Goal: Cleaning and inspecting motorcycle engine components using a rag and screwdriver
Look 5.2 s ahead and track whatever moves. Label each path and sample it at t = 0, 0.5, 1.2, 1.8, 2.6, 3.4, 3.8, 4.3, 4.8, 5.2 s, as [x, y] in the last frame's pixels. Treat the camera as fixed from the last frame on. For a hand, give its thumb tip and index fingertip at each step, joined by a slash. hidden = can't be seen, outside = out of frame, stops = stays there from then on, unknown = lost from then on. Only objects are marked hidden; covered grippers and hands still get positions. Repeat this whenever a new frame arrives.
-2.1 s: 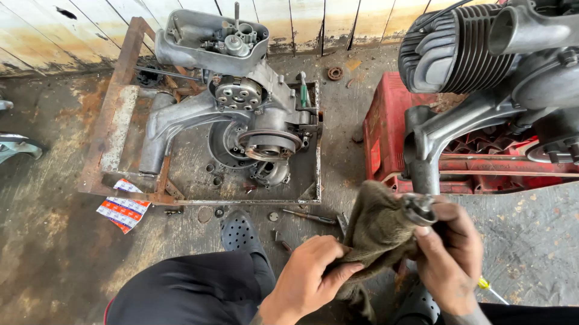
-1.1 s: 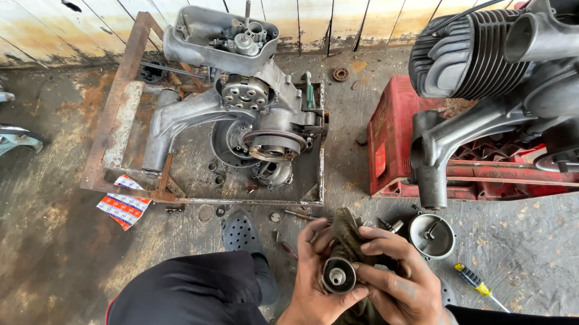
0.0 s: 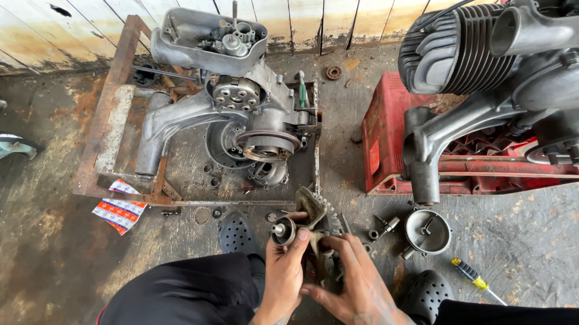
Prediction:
metal kickstart shaft with toothed gear: [289, 235] [293, 229] [313, 246] [314, 256] hidden [296, 239] [330, 241] [376, 211] [397, 181] [312, 222]
dirty olive rag: [317, 237] [331, 243] [355, 249] [350, 275] [319, 264] [329, 255] [355, 244] [391, 232] [402, 222] [343, 241]
left hand: [306, 233]/[308, 219] [314, 228]/[311, 222] [339, 252]/[332, 251] [334, 272]/[332, 271] [293, 240]/[320, 225] [311, 246]/[312, 239] [350, 258]/[337, 231] [375, 276]/[377, 248] [372, 272]/[364, 232] [346, 274]/[339, 228]
right hand: [305, 293]/[324, 244] [361, 254]/[348, 235] [379, 243]/[379, 237] [378, 254]/[363, 233] [338, 224]/[341, 218] [337, 296]/[317, 212] [372, 248]/[332, 210] [418, 243]/[383, 179] [428, 222]/[412, 175] [309, 270]/[359, 213]

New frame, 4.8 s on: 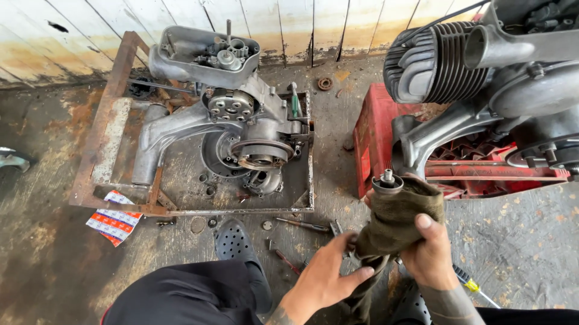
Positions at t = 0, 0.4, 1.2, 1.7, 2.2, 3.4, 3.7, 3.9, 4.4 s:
metal kickstart shaft with toothed gear: [387, 185] [307, 227] [298, 241] [297, 239] [312, 230] [300, 238] [301, 233] [302, 242] [268, 220]
dirty olive rag: [394, 224] [337, 245] [330, 257] [332, 250] [347, 238] [335, 241] [333, 251] [333, 253] [304, 264]
left hand: [367, 274]/[358, 235] [341, 276]/[333, 232] [317, 247]/[325, 242] [316, 244]/[316, 236] [317, 245]/[328, 226] [317, 245]/[319, 234] [312, 241]/[309, 228] [313, 250]/[309, 239] [275, 227]/[274, 208]
right hand: [417, 223]/[401, 179] [306, 274]/[351, 216] [308, 280]/[334, 232] [309, 295]/[333, 209] [333, 271]/[345, 192] [328, 260]/[330, 203] [347, 226]/[333, 201] [353, 221]/[339, 209] [339, 252]/[331, 226]

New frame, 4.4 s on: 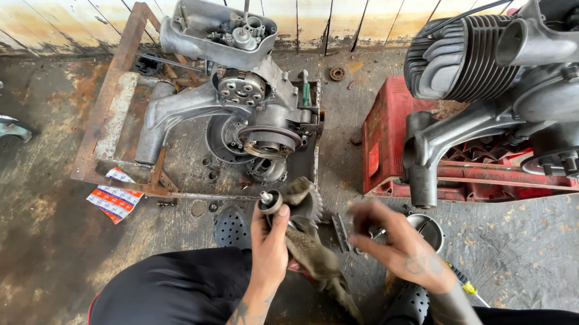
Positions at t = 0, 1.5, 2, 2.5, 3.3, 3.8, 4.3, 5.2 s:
metal kickstart shaft with toothed gear: [279, 206] [330, 248] [306, 233] [375, 216] [405, 216] [391, 224] [395, 235] [364, 198]
dirty olive rag: [312, 253] [337, 283] [324, 267] [323, 209] [316, 233] [336, 263] [339, 266] [338, 223]
left hand: [286, 213]/[285, 194] [331, 261]/[328, 243] [315, 238]/[301, 226] [307, 227]/[309, 226] [313, 214]/[302, 186] [355, 255]/[356, 226] [346, 250]/[354, 230] [343, 225]/[343, 206]
right hand: [350, 243]/[344, 217] [340, 224]/[329, 216] [333, 245]/[329, 210] [395, 210]/[391, 187] [424, 198]/[402, 192] [400, 202]/[385, 202] [406, 208]/[391, 209] [384, 202]/[383, 180]

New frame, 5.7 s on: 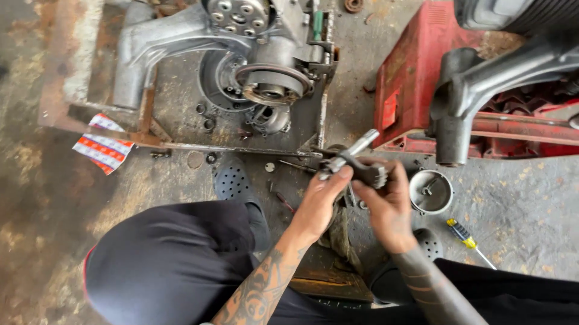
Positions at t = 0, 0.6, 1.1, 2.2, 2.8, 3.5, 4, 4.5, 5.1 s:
metal kickstart shaft with toothed gear: [351, 161] [304, 163] [306, 170] [328, 166] [359, 174] [382, 200] [365, 205] [345, 189] [364, 206]
yellow and black screwdriver: [468, 240] [468, 240] [468, 240] [442, 237] outside outside [554, 251] [533, 246] [520, 256]
left hand: [346, 173]/[360, 164] [290, 154]/[306, 142] [306, 166]/[320, 156] [321, 160]/[342, 156] [374, 182]/[372, 156] [408, 230]/[403, 180] [385, 230]/[390, 175] [357, 216]/[365, 171] [377, 235]/[388, 186]
right hand: [356, 188]/[369, 170] [324, 206]/[324, 177] [347, 181]/[352, 160] [453, 248]/[461, 237] [573, 230]/[578, 229] outside [490, 231]/[511, 223] [469, 242]/[485, 230] [468, 246]/[485, 235]

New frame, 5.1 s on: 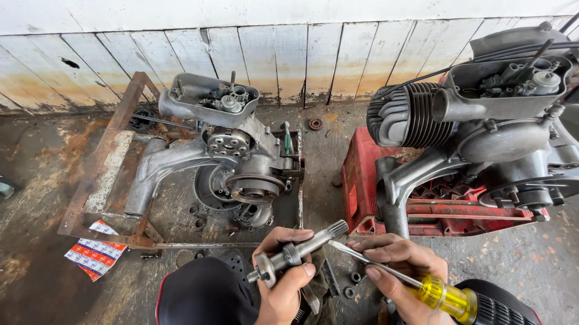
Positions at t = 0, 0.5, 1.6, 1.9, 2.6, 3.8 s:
metal kickstart shaft with toothed gear: [296, 252] [296, 255] [290, 247] [293, 253] [291, 255] [283, 249]
yellow and black screwdriver: [443, 296] [444, 295] [443, 290] [440, 292] [441, 290] [459, 275]
left hand: [306, 272]/[311, 236] [306, 275]/[309, 239] [298, 267]/[304, 233] [302, 272]/[308, 239] [300, 274]/[305, 239] [290, 265]/[296, 234]
right hand: [369, 275]/[371, 263] [371, 276]/[373, 265] [368, 275]/[371, 261] [367, 276]/[369, 261] [368, 273]/[371, 260] [384, 251]/[389, 239]

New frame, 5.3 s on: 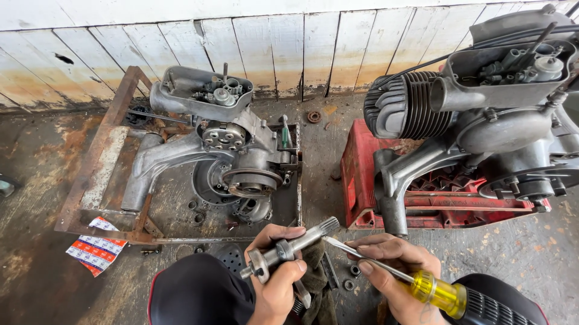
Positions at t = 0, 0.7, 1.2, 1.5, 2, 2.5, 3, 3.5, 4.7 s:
metal kickstart shaft with toothed gear: [289, 248] [282, 244] [293, 251] [296, 256] [295, 259] [295, 258] [296, 261] [286, 253] [293, 263]
yellow and black screwdriver: [436, 291] [449, 258] [452, 277] [449, 279] [449, 278] [453, 276] [447, 282] [453, 257] [447, 278]
left hand: [298, 267]/[303, 234] [290, 260]/[297, 229] [299, 270]/[306, 238] [302, 274]/[309, 241] [301, 276]/[308, 244] [301, 274]/[308, 242] [303, 278]/[309, 246] [293, 269]/[299, 239] [298, 280]/[307, 247]
right hand: [364, 272]/[366, 260] [376, 234]/[375, 224] [377, 264]/[377, 253] [374, 268]/[373, 255] [373, 266]/[372, 253] [379, 263]/[377, 252] [374, 271]/[373, 260] [382, 236]/[383, 231] [374, 269]/[374, 258]

